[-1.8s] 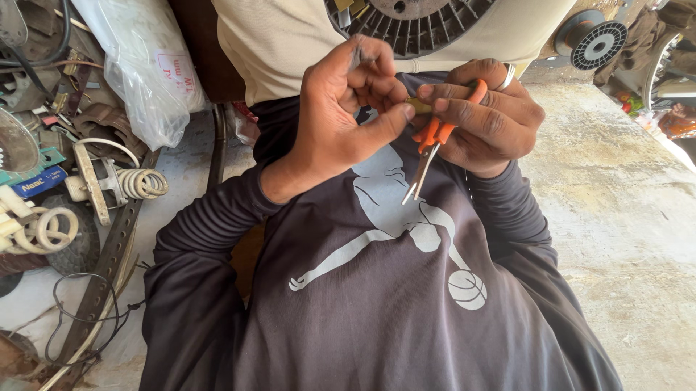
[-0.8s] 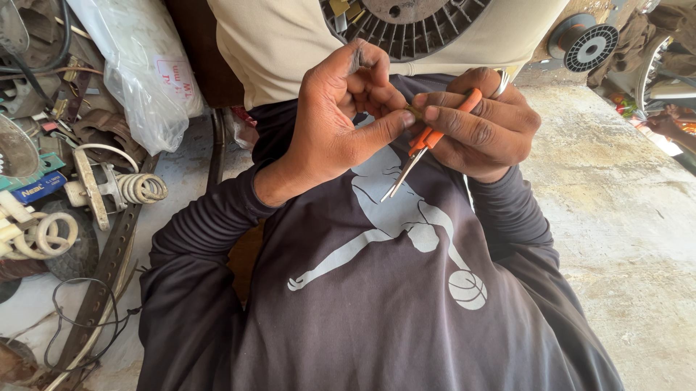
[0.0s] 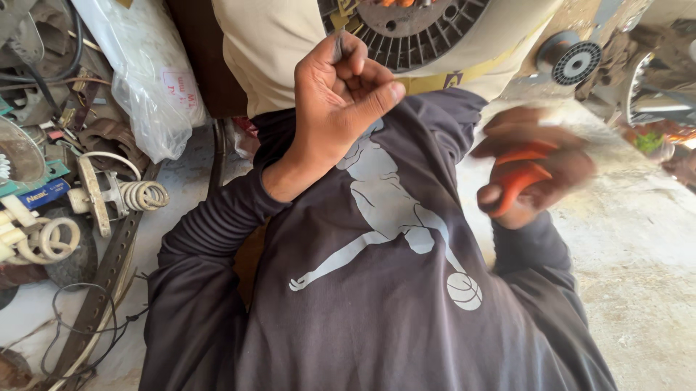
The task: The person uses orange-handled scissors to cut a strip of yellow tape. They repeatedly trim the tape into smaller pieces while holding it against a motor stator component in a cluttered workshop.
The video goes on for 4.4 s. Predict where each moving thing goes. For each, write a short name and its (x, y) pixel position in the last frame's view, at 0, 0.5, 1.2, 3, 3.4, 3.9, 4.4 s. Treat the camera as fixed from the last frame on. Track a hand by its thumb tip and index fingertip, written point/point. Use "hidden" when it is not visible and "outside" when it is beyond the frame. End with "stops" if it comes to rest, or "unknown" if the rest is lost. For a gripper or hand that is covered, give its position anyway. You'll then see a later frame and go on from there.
orange-handled scissors: (515, 174) (412, 130) (412, 130) hidden (425, 50) (450, 51) (427, 85)
long yellow tape strip: (457, 76) (465, 47) (461, 53) hidden hidden (420, 74) (441, 79)
left hand: (396, 86)/(360, 73) (391, 73)/(353, 66) (387, 76)/(349, 71) (346, 38)/(342, 50) (377, 56)/(371, 56) (395, 61)/(388, 59) (397, 60)/(385, 57)
right hand: (465, 190)/(476, 140) (398, 165)/(392, 141) (399, 163)/(392, 138) unknown

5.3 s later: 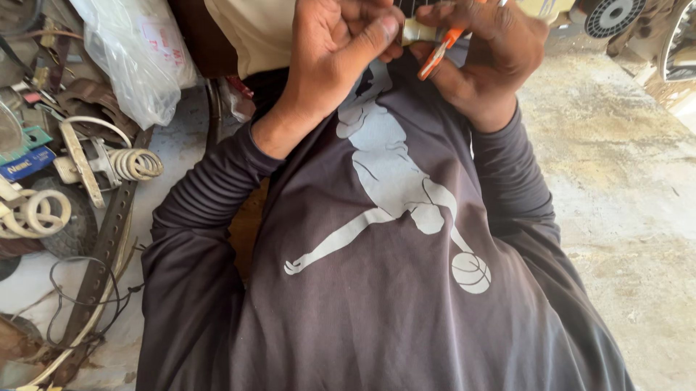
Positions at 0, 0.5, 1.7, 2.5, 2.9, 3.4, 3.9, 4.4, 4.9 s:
orange-handled scissors: (440, 51) (434, 55) (425, 104) (420, 94) (420, 93) (523, 12) (531, 30) (540, 49) (551, 35)
long yellow tape strip: (420, 32) (422, 32) (443, 2) (452, 10) (453, 10) outside (451, 36) (469, 74) (477, 66)
small yellow tape piece: hidden hidden hidden hidden hidden (354, 1) (361, 32) (401, 41) (395, 63)
left hand: (391, 21)/(388, 11) (404, 30)/(389, 26) (393, 16)/(342, 30) (398, 21)/(344, 39) (398, 21)/(346, 35) (342, 15)/(337, 6) (360, 29)/(347, 1) (397, 55)/(391, 2) (391, 59)/(384, 5)
right hand: (412, 37)/(440, 17) (420, 49)/(449, 28) (410, 141)/(403, 114) (406, 131)/(399, 106) (405, 130)/(399, 107) (488, 20)/outside unknown

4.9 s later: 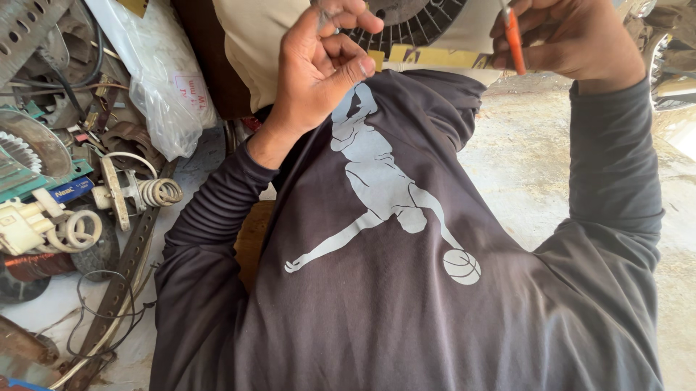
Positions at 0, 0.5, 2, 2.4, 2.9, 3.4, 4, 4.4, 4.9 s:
orange-handled scissors: (512, 35) (503, 40) (402, 71) (406, 71) (407, 71) (465, 102) (404, 96) (403, 97) (404, 102)
long yellow tape strip: (446, 58) (441, 63) outside outside outside (444, 8) (435, 12) (443, 6) (454, 2)
left hand: (372, 58)/(361, 11) (381, 51)/outside (389, 54)/outside (390, 56)/outside (387, 56)/(373, 13) (375, 39)/(338, 23) (368, 43)/(332, 34) (369, 43)/(330, 37) (366, 52)/(328, 45)
right hand: (499, 64)/(504, 28) (496, 68)/(496, 33) (385, 56)/(398, 41) (386, 58)/(401, 43) (385, 64)/(406, 45) (455, 134)/(445, 107) (401, 131)/(391, 112) (398, 130)/(390, 113) (399, 134)/(396, 124)

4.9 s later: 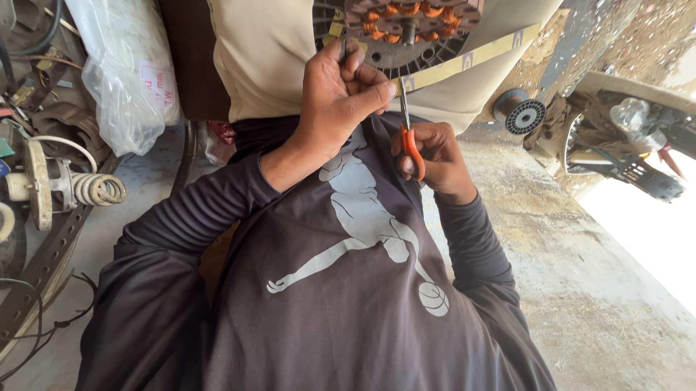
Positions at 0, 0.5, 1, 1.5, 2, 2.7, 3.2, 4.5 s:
orange-handled scissors: (409, 137) (447, 124) (473, 60) (463, 80) (451, 107) (411, 100) (416, 101) (484, 137)
long yellow tape strip: (468, 61) (474, 44) (427, 47) (436, 64) (445, 108) (489, 81) (483, 70) (463, 67)
left hand: (390, 86)/(355, 72) (358, 75)/(344, 73) (343, 54)/(347, 41) (375, 76)/(371, 73) (392, 94)/(396, 88) (397, 77)/(387, 59) (385, 75)/(387, 41) (400, 74)/(380, 42)
right hand: (402, 165)/(397, 155) (431, 136)/(440, 112) (489, 73)/(492, 59) (468, 74)/(475, 68) (463, 119)/(455, 94) (404, 93)/(417, 77) (399, 87)/(422, 80) (444, 151)/(463, 115)

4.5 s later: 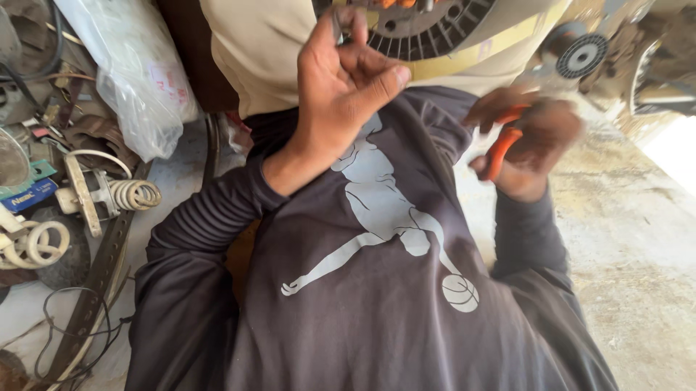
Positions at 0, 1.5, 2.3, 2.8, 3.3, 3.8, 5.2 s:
orange-handled scissors: (503, 141) (476, 109) (497, 91) (481, 82) (483, 100) (424, 113) (431, 105)
long yellow tape strip: (478, 52) (453, 47) (471, 85) (464, 93) (471, 118) (416, 91) (417, 81)
small yellow tape piece: hidden (354, 68) (353, 72) (402, 95) (412, 100) hidden hidden
left hand: (401, 71)/(374, 35) (359, 68)/(341, 61) (354, 80)/(353, 46) (401, 96)/(393, 51) (407, 98)/(396, 35) (402, 84)/(379, 51) (404, 77)/(395, 37)
right hand: (456, 159)/(478, 114) (443, 110)/(455, 103) (499, 81)/(506, 76) (494, 113)/(483, 82) (493, 125)/(481, 90) (395, 90)/(428, 90) (402, 84)/(436, 76)

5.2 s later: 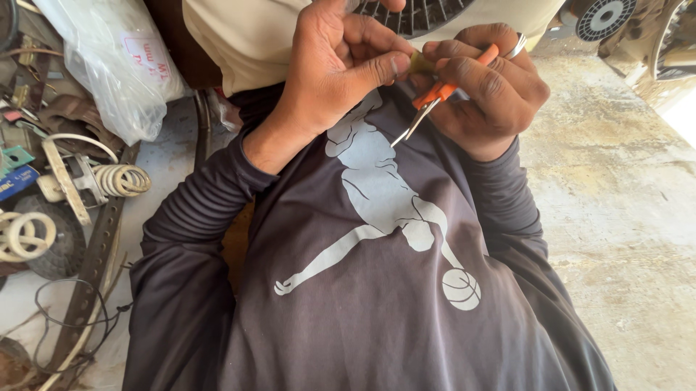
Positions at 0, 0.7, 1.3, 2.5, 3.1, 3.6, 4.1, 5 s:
orange-handled scissors: (437, 93) (443, 86) (505, 129) (421, 132) (419, 129) (495, 49) (535, 22) (555, 61)
long yellow tape strip: (422, 63) (422, 58) (446, 64) (497, 48) (470, 39) (412, 20) (483, 18) (484, 99)
small yellow tape piece: hidden hidden hidden hidden hidden (345, 49) (326, 41) (399, 80)
left hand: (406, 57)/(394, 6) (406, 48)/(402, 47) (405, 70)/(385, 58) (394, 79)/(352, 47) (394, 78)/(347, 56) (344, 45)/(326, 34) (336, 44)/(318, 27) (399, 80)/(391, 33)
right hand: (403, 66)/(444, 58) (417, 66)/(444, 51) (457, 142)/(495, 83) (412, 171)/(403, 146) (410, 169)/(405, 144) (465, 54)/(501, 21) (526, 27)/(556, 3) (537, 90)/(541, 46)

